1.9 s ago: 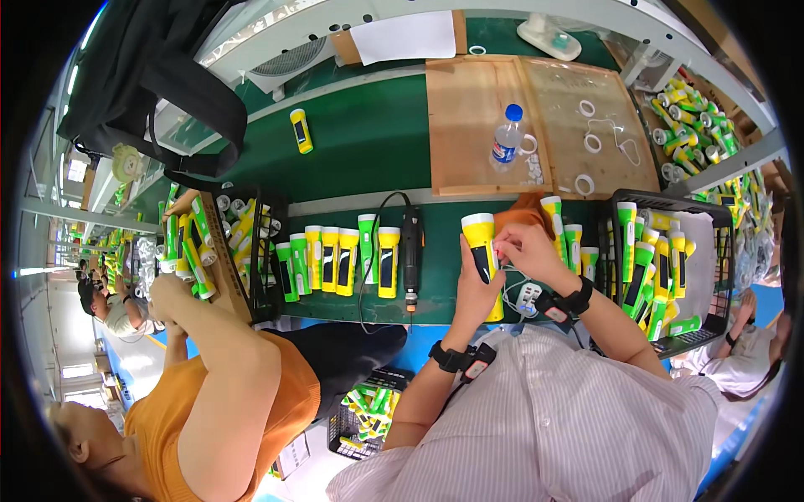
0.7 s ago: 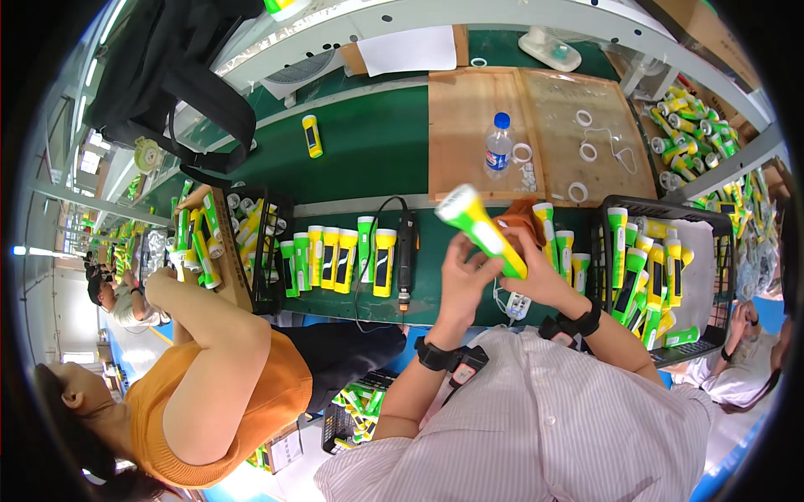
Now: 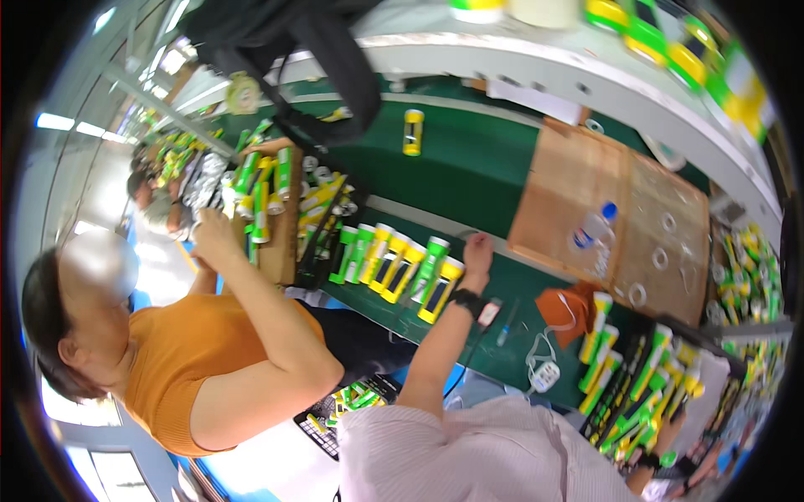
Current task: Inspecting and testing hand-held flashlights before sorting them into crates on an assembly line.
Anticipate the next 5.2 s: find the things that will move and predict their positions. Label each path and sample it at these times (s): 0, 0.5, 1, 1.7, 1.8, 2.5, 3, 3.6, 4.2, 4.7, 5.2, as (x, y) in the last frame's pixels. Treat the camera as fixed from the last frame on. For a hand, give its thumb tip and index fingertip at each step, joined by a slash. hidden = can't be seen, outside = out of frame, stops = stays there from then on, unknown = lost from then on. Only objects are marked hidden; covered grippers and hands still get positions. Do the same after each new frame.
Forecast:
yellow and green solar flashlight: (412, 132) (434, 142) (457, 153) (545, 369) (545, 375) (540, 345) (521, 346) (503, 343) (535, 332) stops
white USB charging cable: (549, 331) (549, 331) (549, 331) (549, 331) (549, 331) (549, 331) (549, 331) (548, 334) (546, 348) stops
left hand: (489, 240)/(486, 234) (422, 159)/(412, 145) (483, 159)/(482, 164) (544, 315)/(551, 308) (545, 317)/(550, 315) (544, 297)/(544, 304) (530, 286)/(534, 288) (510, 315)/(517, 316) (538, 329)/(533, 295) (535, 337)/(522, 290) (535, 338)/(519, 292)
right hand: (671, 408)/(680, 402) (679, 377)/(690, 371) (667, 353)/(680, 342) (535, 380)/(548, 347) (532, 389)/(551, 351) (534, 372)/(540, 363) (526, 391)/(527, 394) (565, 297)/(568, 296) (550, 310)/(549, 307) (555, 309)/(555, 306) (548, 310)/(549, 309)

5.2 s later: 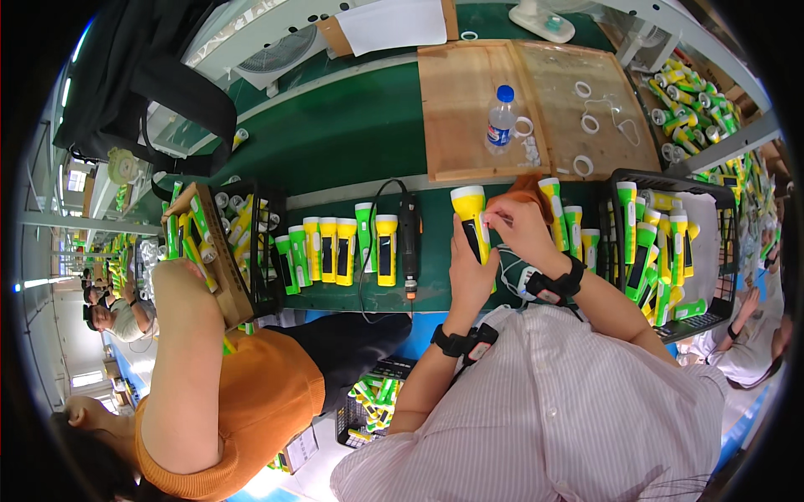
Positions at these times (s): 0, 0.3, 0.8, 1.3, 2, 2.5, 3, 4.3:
yellow and green solar flashlight: (474, 233) (455, 236) (440, 227) (467, 221) (469, 218) (475, 230) (468, 228) (511, 297)
white USB charging cable: (507, 255) (507, 249) (517, 235) stops
left hand: (494, 249)/(453, 213) (471, 244)/(432, 216) (424, 223)/(431, 203) (455, 220)/(458, 208) (469, 223)/(459, 195) (482, 226)/(479, 210) (488, 242)/(467, 197) (484, 323)/(486, 175)
right hand: (490, 215)/(491, 214) (503, 203)/(502, 202) (487, 246)/(470, 235) (482, 257)/(494, 227) (491, 272)/(509, 252) (483, 272)/(508, 245) (487, 279)/(517, 275) (530, 337)/(498, 295)

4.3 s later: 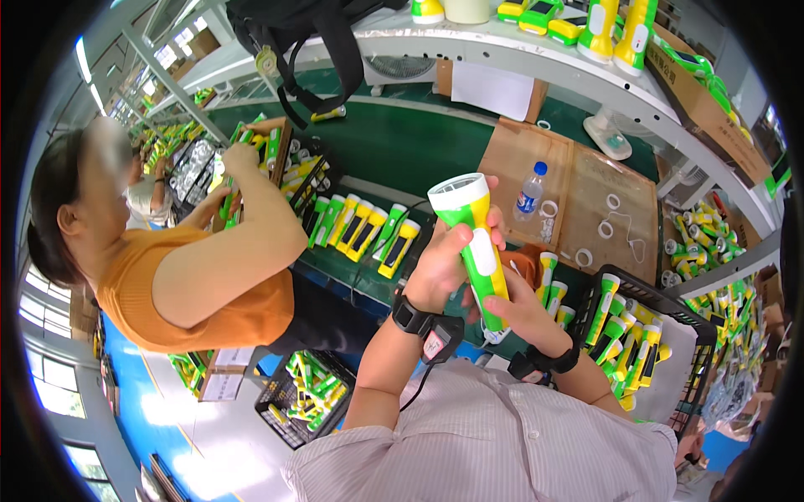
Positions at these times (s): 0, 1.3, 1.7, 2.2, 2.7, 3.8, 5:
yellow and green solar flashlight: (476, 255) (299, 426) (391, 386) (508, 212) (529, 25) (542, 60) (552, 126)
ribbed yellow and green flashlight: (427, 10) (427, 10) (427, 10) (427, 10) outside (495, 116) outside
left hand: (453, 224)/(491, 175) (304, 472)/(321, 394) (366, 422)/(416, 363) (469, 203)/(472, 175) (441, 1)/outside (510, 187)/(467, 97) outside
right hand: (479, 301)/(469, 270) (329, 458)/(313, 428) (414, 425)/(390, 395) (521, 256)/(499, 220) (533, 52)/(542, 28) (559, 108)/(557, 66) (567, 166)/(552, 128)

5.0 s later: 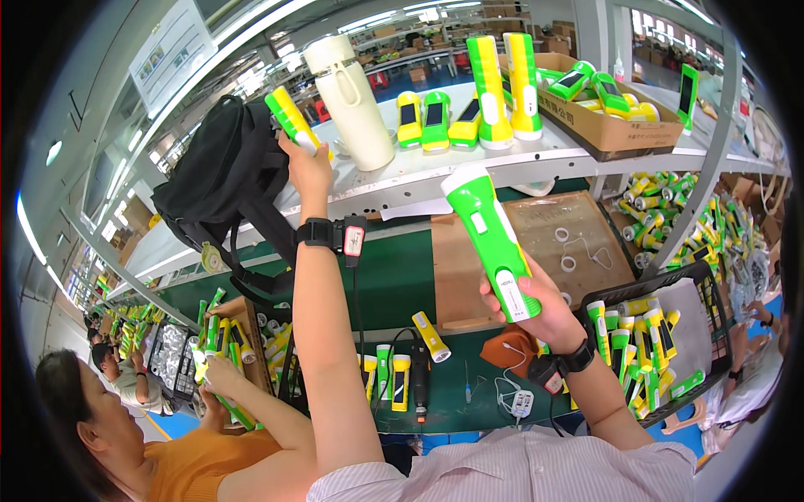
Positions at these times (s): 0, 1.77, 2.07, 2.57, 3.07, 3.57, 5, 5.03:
yellow and green solar flashlight: (492, 245) (650, 338) (629, 321) (603, 311) (548, 330) (647, 304) (634, 316) (634, 316)
ribbed yellow and green flashlight: (297, 124) (309, 137) stops
yellow and green solar flashlight: (431, 336) (438, 333) (452, 345) (509, 366) (544, 347) (523, 360) (477, 381) (476, 382)
left hand: (324, 145)/(283, 131) (439, 356)/(425, 342) (437, 362)/(421, 351) (482, 359)/(469, 337) (545, 335)/(521, 316) (493, 333)/(521, 340) (474, 364)/(481, 369) (474, 365)/(481, 369)
right hand: (521, 277)/(492, 242) (644, 354)/(659, 337) (633, 343)/(651, 328) (612, 339)/(623, 334) (556, 363)/(574, 353) (640, 326)/(656, 314) (497, 416)/(489, 400) (496, 417)/(488, 401)

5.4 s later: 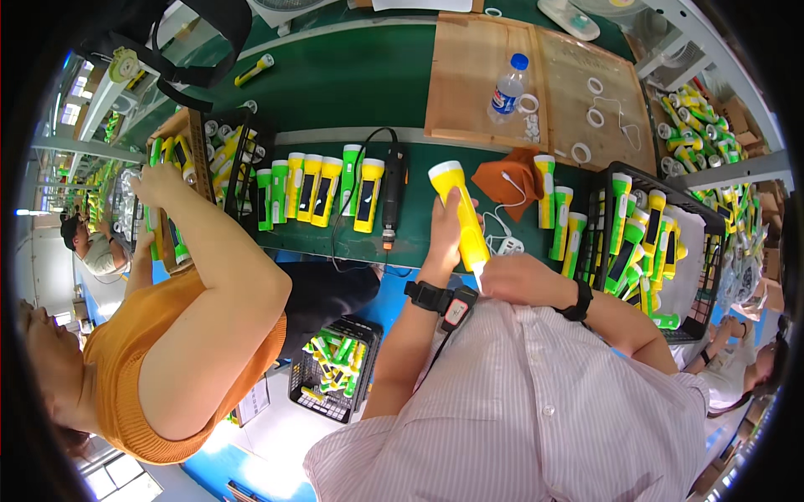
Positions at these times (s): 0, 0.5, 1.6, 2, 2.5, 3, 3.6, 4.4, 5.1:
yellow and green solar flashlight: (462, 218) (461, 238) (481, 213) (481, 216) (458, 197) (507, 173) (682, 272) hidden hidden
yellow and green solar flashlight: hidden hidden (399, 107) (399, 107) (399, 107) (399, 107) (414, 109) (483, 184) (471, 208)
white USB charging cable: (501, 207) (498, 211) (507, 224) (505, 228) (503, 216) stops
left hand: (457, 190)/(463, 195) (462, 218)/(464, 219) (495, 218)/(469, 189) (494, 220)/(467, 190) (445, 188)/(464, 186) (495, 194)/(481, 167) (397, 133)/(390, 109) (471, 180)/(475, 176) (458, 175)/(474, 189)
right hand: (488, 292)/(487, 275) (505, 177)/(510, 172) (498, 194)/(498, 196) (498, 196)/(497, 196) (497, 203)/(486, 181) (506, 215)/(524, 184) (672, 275)/(688, 269) (480, 241)/(477, 198) (489, 284)/(485, 274)

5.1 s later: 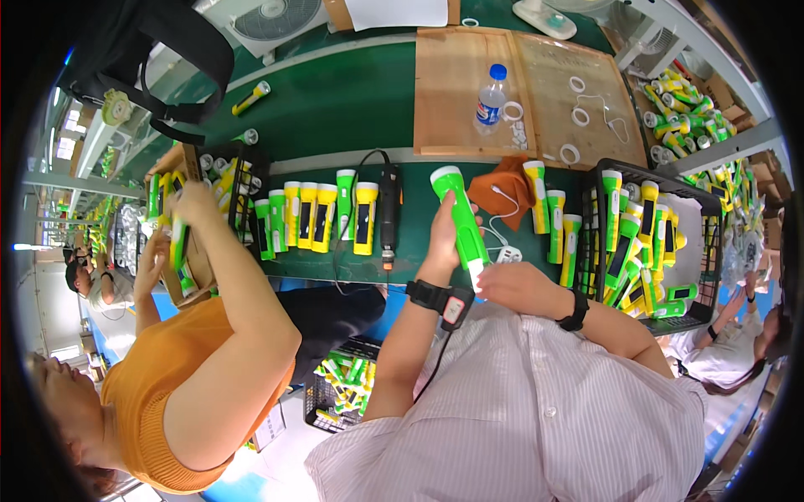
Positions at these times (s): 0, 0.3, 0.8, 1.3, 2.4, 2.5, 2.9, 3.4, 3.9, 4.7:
yellow and green solar flashlight: (462, 223) (465, 236) (454, 258) (477, 237) (478, 216) (475, 215) (445, 225) (454, 214) (551, 213) (696, 216)
yellow and green solar flashlight: hidden hidden (404, 158) (404, 158) (404, 158) (404, 158) (404, 158) (404, 158) (404, 158) (461, 180)
white USB charging cable: (499, 217) (499, 217) (492, 222) (498, 245) (497, 238) (496, 238) (492, 237) (507, 204) stops
left hand: (450, 191)/(467, 202) (467, 212)/(469, 210) (457, 237)/(462, 237) (476, 222)/(477, 214) (486, 251)/(461, 204) (486, 251)/(460, 204) (462, 230)/(442, 206) (448, 207)/(461, 202) (464, 205)/(455, 185) (468, 183)/(411, 143)
right hand: (489, 295)/(484, 286) (485, 263)/(485, 252) (497, 186)/(499, 182) (483, 215)/(480, 209) (492, 212)/(492, 211) (491, 212)/(491, 211) (505, 205)/(505, 205) (487, 255)/(472, 228) (537, 233)/(562, 201) (568, 216)/(580, 169)

